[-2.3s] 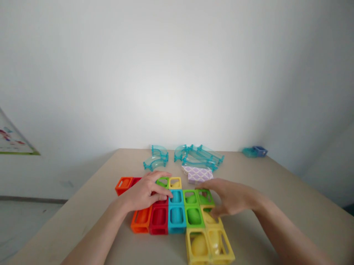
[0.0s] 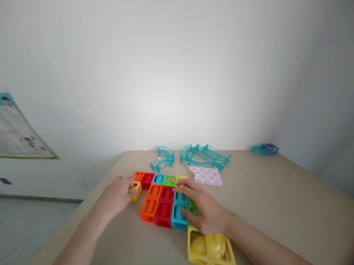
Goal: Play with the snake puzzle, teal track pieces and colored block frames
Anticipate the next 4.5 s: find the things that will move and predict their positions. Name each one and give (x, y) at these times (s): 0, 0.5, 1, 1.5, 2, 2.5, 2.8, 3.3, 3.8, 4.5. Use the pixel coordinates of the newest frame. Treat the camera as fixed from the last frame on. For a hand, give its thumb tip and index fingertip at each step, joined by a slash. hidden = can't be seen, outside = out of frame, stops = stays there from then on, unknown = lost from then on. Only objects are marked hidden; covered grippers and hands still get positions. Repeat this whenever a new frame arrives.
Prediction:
orange, red and blue block frame row: (164, 213) (164, 213) (164, 213) (163, 213) (163, 214) (163, 216) (163, 217) (162, 219) (129, 216) (131, 212)
left hand: (136, 188)/(134, 190) (140, 194)/(139, 196) (191, 247)/(197, 229) (185, 252)/(186, 217) (173, 222)/(174, 220) (170, 224)/(174, 224) (170, 224)/(174, 224) (168, 228)/(173, 229) (134, 221)/(137, 224) (180, 250)/(189, 236)
right hand: (186, 213)/(173, 191) (185, 211)/(173, 189) (190, 193)/(177, 188) (163, 198)/(148, 196) (169, 194)/(151, 195) (168, 195)/(150, 196) (166, 197)/(145, 191) (153, 197)/(144, 191) (154, 197)/(144, 192) (160, 190)/(147, 186)

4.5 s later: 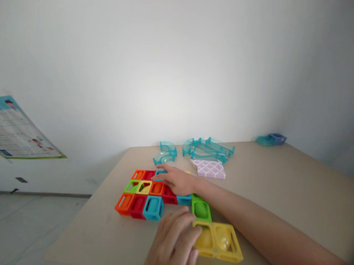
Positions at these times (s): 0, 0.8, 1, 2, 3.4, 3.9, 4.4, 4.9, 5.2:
slab of multicolored block frames: (156, 185) (156, 185) (156, 185) (156, 185) (156, 185) (143, 189) (106, 178) (133, 151) (133, 149)
green and yellow block frame pair: (138, 188) (138, 188) (138, 188) (138, 188) (138, 188) (126, 187) (90, 177) (122, 149) (123, 146)
orange, red and blue block frame row: (139, 206) (139, 206) (139, 206) (139, 206) (139, 206) (126, 204) (87, 188) (120, 155) (122, 154)
L-shaped yellow and green block frames: (209, 233) (181, 227) (174, 220) (174, 212) (167, 214) (161, 212) (118, 188) (139, 158) (137, 156)
green block frame: (199, 197) (199, 197) (199, 197) (199, 197) (196, 237) (169, 231) (122, 195) (143, 163) (144, 162)
left hand: (185, 239)/(193, 227) (170, 223)/(189, 230) (158, 220)/(183, 222) (157, 209)/(167, 192) (162, 215)/(172, 198) (156, 216)/(167, 200) (112, 186)/(123, 180) (135, 157)/(144, 155) (151, 160)/(154, 151)
right hand: (164, 183)/(151, 180) (159, 194)/(151, 186) (159, 193)/(154, 188) (150, 238)/(155, 239) (188, 239)/(197, 237) (176, 242)/(166, 223) (181, 231)/(171, 225) (181, 224)/(174, 224) (198, 181)/(190, 174)

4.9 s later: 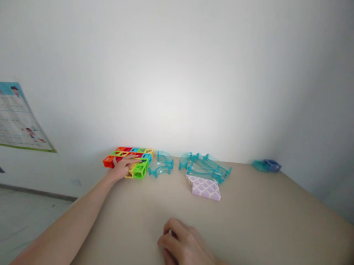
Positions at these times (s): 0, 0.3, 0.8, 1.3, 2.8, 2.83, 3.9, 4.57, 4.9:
purple and white snake puzzle: (205, 187) (208, 187) (206, 187) (226, 197) stops
curved teal track piece: (160, 169) (160, 169) (169, 182) (169, 183) (166, 167) (166, 167) (166, 171) (166, 169) (169, 171)
curved teal track piece: (185, 160) (185, 160) (185, 160) (185, 160) (183, 160) (183, 160) (177, 167) (174, 167) (175, 165)
left hand: (131, 163)/(140, 162) (147, 170)/(151, 160) (162, 179)/(169, 174) (156, 172)/(164, 168) (165, 172)/(164, 166) (165, 172)/(164, 166) (168, 175)/(166, 168) (165, 174)/(167, 163) (167, 177)/(167, 158)
right hand: (170, 248)/(162, 247) (193, 200)/(185, 191) (202, 191)/(204, 188) (178, 193)/(174, 183) (175, 171)/(177, 170) (176, 170)/(177, 170) (177, 171)/(180, 164) (170, 172)/(172, 160) (171, 170)/(176, 159)

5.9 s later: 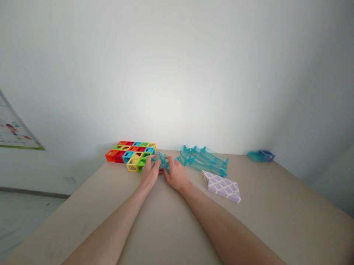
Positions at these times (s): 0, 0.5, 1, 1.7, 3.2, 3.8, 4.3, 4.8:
curved teal track piece: (161, 157) (162, 157) (163, 154) (163, 154) (160, 149) (160, 151) (163, 151) (163, 151)
long wavy teal track piece: (205, 163) (205, 163) (205, 163) (204, 162) (190, 156) (185, 156) (183, 156) (181, 155)
left hand: (160, 159)/(158, 157) (160, 161)/(160, 158) (161, 165)/(162, 154) (160, 166)/(160, 153) (165, 166)/(164, 152) (163, 165)/(158, 150) stops
right hand: (167, 169)/(165, 159) (168, 169)/(166, 162) (174, 170)/(165, 158) (196, 159)/(194, 150) (193, 160)/(195, 155) (195, 160)/(192, 152) (193, 160)/(190, 151) (189, 160)/(186, 151)

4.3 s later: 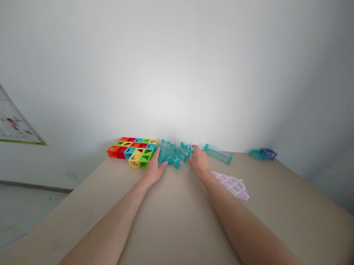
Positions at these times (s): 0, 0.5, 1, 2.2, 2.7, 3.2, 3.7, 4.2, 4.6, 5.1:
purple and white snake puzzle: (231, 185) (231, 185) (231, 185) (231, 185) (231, 185) (220, 184) (214, 203) (194, 182) (199, 171) (189, 178)
straight teal track piece: (218, 154) (218, 154) (218, 154) (198, 155) (199, 157) (205, 160) stops
left hand: (166, 161)/(160, 147) (166, 161)/(161, 147) (166, 162)/(162, 148) (169, 164)/(164, 150) (169, 165)/(166, 152) (167, 163)/(165, 151) (184, 178)/(185, 181) (180, 169)/(179, 165) (177, 165)/(175, 160) (172, 161)/(175, 161)
right hand: (195, 157)/(192, 147) (191, 157)/(188, 148) (189, 152)/(189, 145) (197, 158)/(197, 156) (189, 156)/(190, 155) (221, 195)/(215, 172) (201, 193)/(189, 183) (182, 180)/(180, 172) (190, 174)/(188, 171) (192, 174)/(186, 171)

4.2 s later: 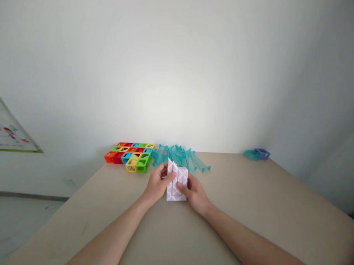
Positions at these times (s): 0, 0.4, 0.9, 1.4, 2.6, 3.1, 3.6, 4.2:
purple and white snake puzzle: (177, 183) (181, 172) (175, 179) (171, 198) (163, 204) (161, 207) (161, 205) (171, 202)
left hand: (175, 172)/(174, 168) (171, 168)/(171, 164) (167, 164)/(170, 165) (171, 168)/(170, 179) (175, 186)/(175, 191) unknown
right hand: (176, 183)/(175, 175) (185, 176)/(182, 174) (186, 176)/(181, 173) (178, 184)/(174, 182) (175, 192)/(180, 193) (172, 201)/(175, 197) (177, 197)/(174, 190) (177, 185)/(179, 184)

